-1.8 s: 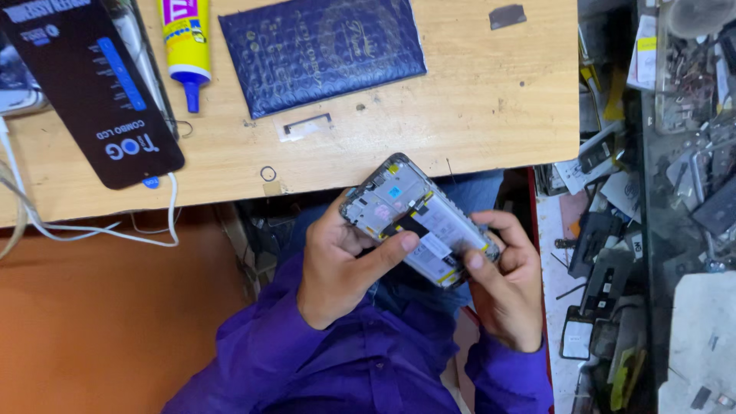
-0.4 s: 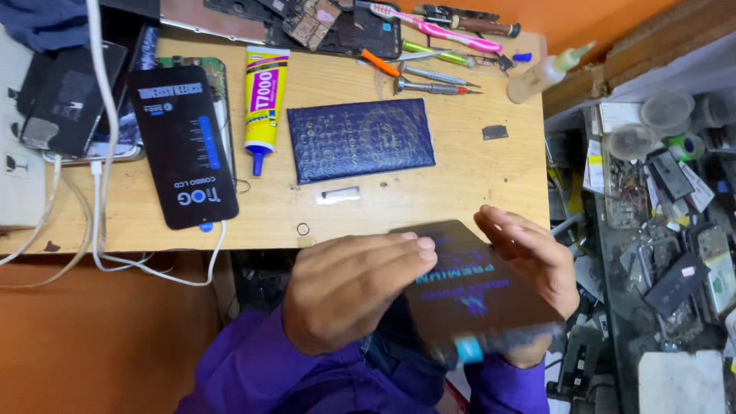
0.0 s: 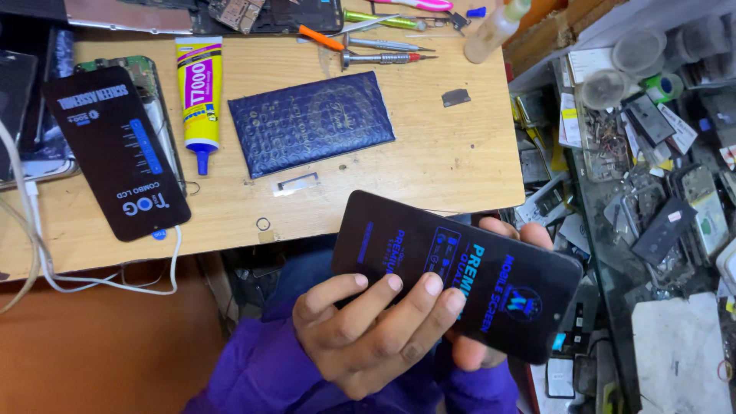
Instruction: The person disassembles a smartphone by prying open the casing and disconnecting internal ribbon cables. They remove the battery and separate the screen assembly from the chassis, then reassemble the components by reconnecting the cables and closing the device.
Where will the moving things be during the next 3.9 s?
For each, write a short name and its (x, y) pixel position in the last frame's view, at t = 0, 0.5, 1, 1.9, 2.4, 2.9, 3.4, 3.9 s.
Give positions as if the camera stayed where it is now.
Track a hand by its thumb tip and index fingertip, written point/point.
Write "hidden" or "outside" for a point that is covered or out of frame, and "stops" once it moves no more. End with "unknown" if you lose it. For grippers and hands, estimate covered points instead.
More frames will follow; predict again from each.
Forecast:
opened smartphone with ribbon cable: (455, 276) (460, 297) (428, 291) (467, 320) (459, 328) (457, 327) (424, 315) (436, 324)
left hand: (421, 314)/(457, 291) (406, 302)/(398, 269) (425, 308)/(407, 278) (401, 349)/(398, 314) (403, 360)/(397, 327) (406, 362)/(393, 330) (406, 351)/(400, 332) (404, 344)/(393, 305)
right hand: (483, 343)/(538, 236) (487, 319)/(512, 284) (503, 322)/(520, 305) (522, 326)/(550, 315) (525, 339)/(556, 318) (509, 333)/(541, 311) (436, 314)/(446, 298) (462, 316)/(478, 295)

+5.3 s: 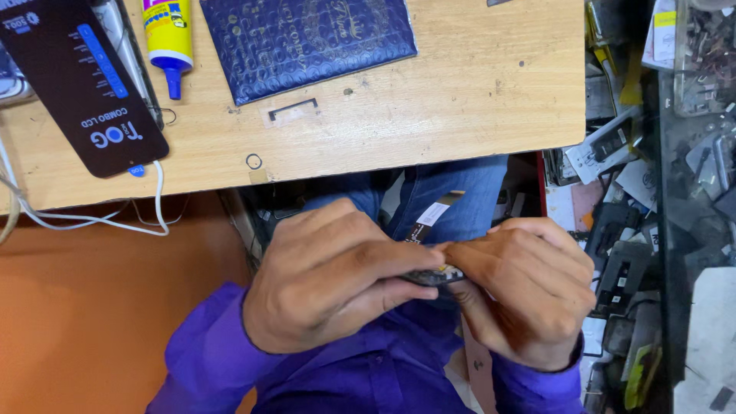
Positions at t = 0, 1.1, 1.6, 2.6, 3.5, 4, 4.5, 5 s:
opened smartphone with ribbon cable: (435, 270) (532, 217) (522, 300) (462, 302) (453, 324) (442, 284) (453, 250) (517, 315)
left hand: (430, 303)/(431, 257) (409, 228)/(407, 215) (498, 335)/(506, 264) (467, 331)/(451, 283) (406, 378)/(390, 322) (448, 317)/(427, 263) (434, 271)/(425, 221) (505, 380)/(502, 317)
right hand: (435, 261)/(445, 245) (489, 247)/(510, 221) (463, 307)/(487, 287) (478, 302)/(510, 278) (547, 348)/(572, 330) (488, 280)/(515, 259) (478, 266)/(492, 242) (484, 302)/(498, 268)

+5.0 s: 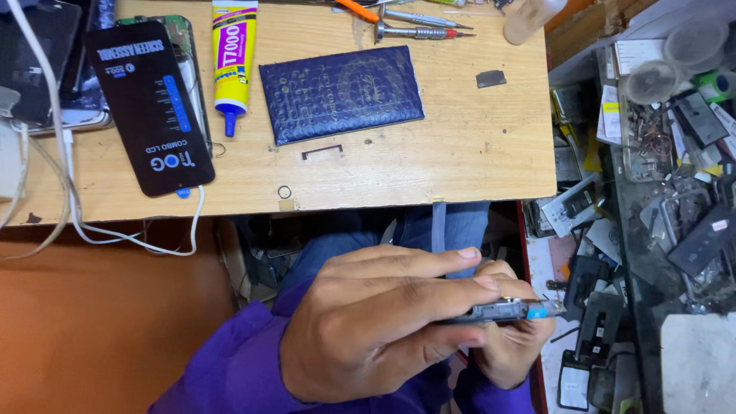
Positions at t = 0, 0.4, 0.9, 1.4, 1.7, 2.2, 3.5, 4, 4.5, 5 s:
opened smartphone with ribbon cable: (495, 312) (511, 332) (512, 339) (500, 318) (499, 307) (505, 306) (485, 324) (482, 334) (482, 325) (482, 313)
left hand: (482, 346)/(478, 291) (486, 360)/(487, 309) (489, 370)/(492, 314) (479, 338)/(481, 280) (470, 321)/(472, 273) (466, 317)/(468, 277) (470, 342)/(470, 280) (475, 343)/(480, 304) (467, 326)/(471, 294) (463, 306)/(469, 280)
right hand: (468, 312)/(480, 284) (477, 338)/(482, 292) (473, 362)/(488, 292) (480, 346)/(484, 302) (479, 331)/(490, 294) (479, 336)/(491, 308) (470, 356)/(476, 321) (467, 352)/(480, 318) (468, 373)/(492, 324) (473, 356)/(479, 322)

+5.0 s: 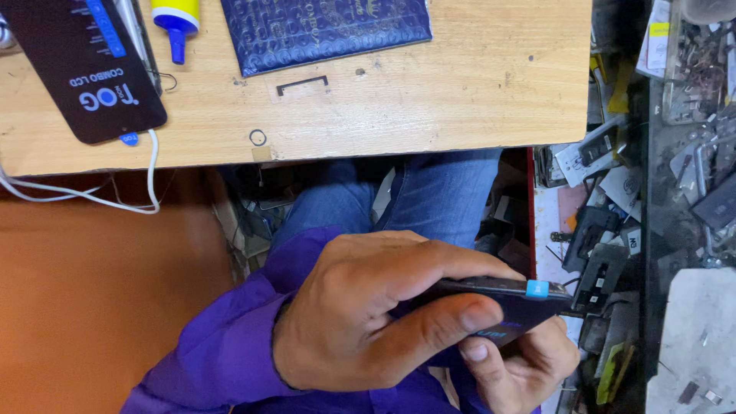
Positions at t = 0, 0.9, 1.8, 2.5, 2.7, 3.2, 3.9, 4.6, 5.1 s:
opened smartphone with ribbon cable: (500, 305) (490, 321) (511, 345) (504, 340) (504, 340) (502, 340) (488, 321) (488, 299) (484, 301)
left hand: (496, 315)/(502, 278) (491, 347)/(496, 303) (494, 367)/(512, 318) (491, 353)/(502, 306) (499, 351)/(505, 307) (503, 351)/(504, 308) (489, 334)/(490, 292) (485, 316)/(488, 273) (498, 324)/(498, 273)
right hand: (479, 343)/(486, 304) (525, 327)/(539, 292) (537, 357)/(533, 308) (540, 361)/(527, 312) (537, 360)/(529, 309) (553, 362)/(531, 310) (479, 325)/(507, 332) (517, 319)/(586, 288) (521, 312)/(557, 296)

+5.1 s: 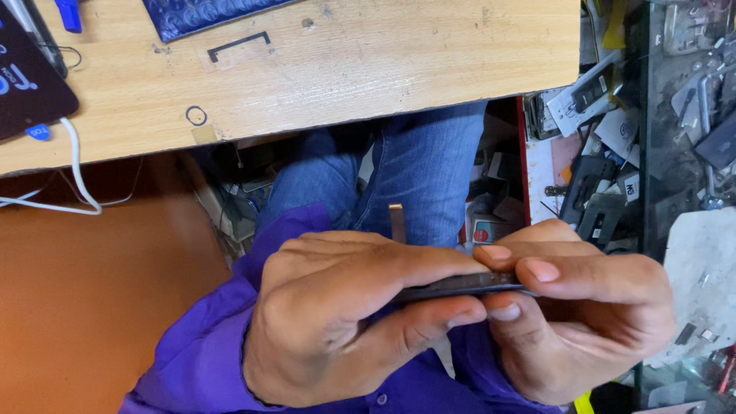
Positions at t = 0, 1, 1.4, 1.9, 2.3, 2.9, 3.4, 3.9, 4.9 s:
opened smartphone with ribbon cable: (466, 285) (479, 309) (475, 320) (464, 297) (454, 282) (474, 145) (505, 136) (518, 134) (650, 233)
left hand: (481, 313)/(478, 254) (482, 341)/(494, 283) (476, 347)/(489, 292) (452, 330)/(452, 281) (438, 313)/(439, 264) (505, 12)/outside unknown
right hand: (509, 293)/(550, 271) (519, 316)/(574, 294) (512, 324)/(568, 300) (451, 323)/(483, 260) (429, 306)/(447, 265) (463, 215)/(458, 148) (528, 174)/(480, 125) (491, 208)/(495, 144) (602, 249)/(582, 234)

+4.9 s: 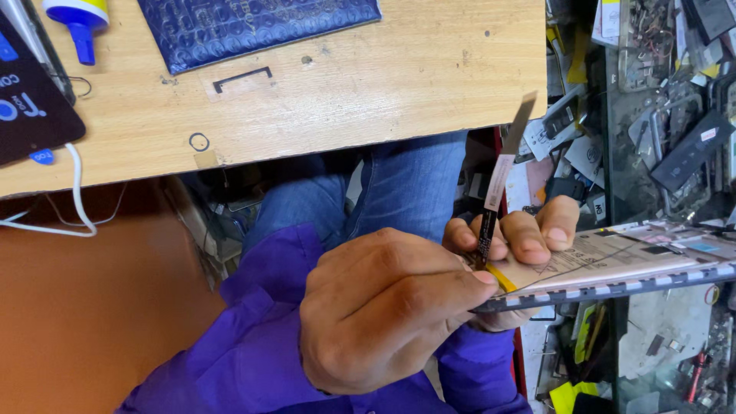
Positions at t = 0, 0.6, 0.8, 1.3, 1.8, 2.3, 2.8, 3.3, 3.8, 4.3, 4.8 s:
opened smartphone with ribbon cable: (604, 267) (607, 280) (609, 276) (615, 261) (607, 249) (506, 291) (494, 285) (488, 196) (267, 6) (283, 18) (282, 19)
dark blue bubble pouch: (259, 24) (259, 24) (259, 24) (259, 24) (259, 24) (259, 24) (259, 24) outside (226, 37) (242, 16) (242, 16)
left hand: (488, 297)/(478, 282) (485, 305)/(474, 295) (493, 304)/(474, 291) (501, 317)/(480, 284) (480, 288)/(470, 273) (410, 277)/(374, 250) (407, 276)/(374, 244) (260, 147)/(197, 78) (278, 127)/(239, 95) (264, 112)/(248, 107) (261, 97)/(239, 86)
right hand: (566, 276)/(549, 262) (569, 288)/(541, 270) (544, 300)/(542, 261) (549, 287)/(541, 259) (535, 278)/(538, 251) (440, 290)/(469, 259) (441, 288)/(474, 267) (502, 177)/(537, 159) (333, 29)/outside (348, 73)/(310, 9) (343, 119)/(296, 32)

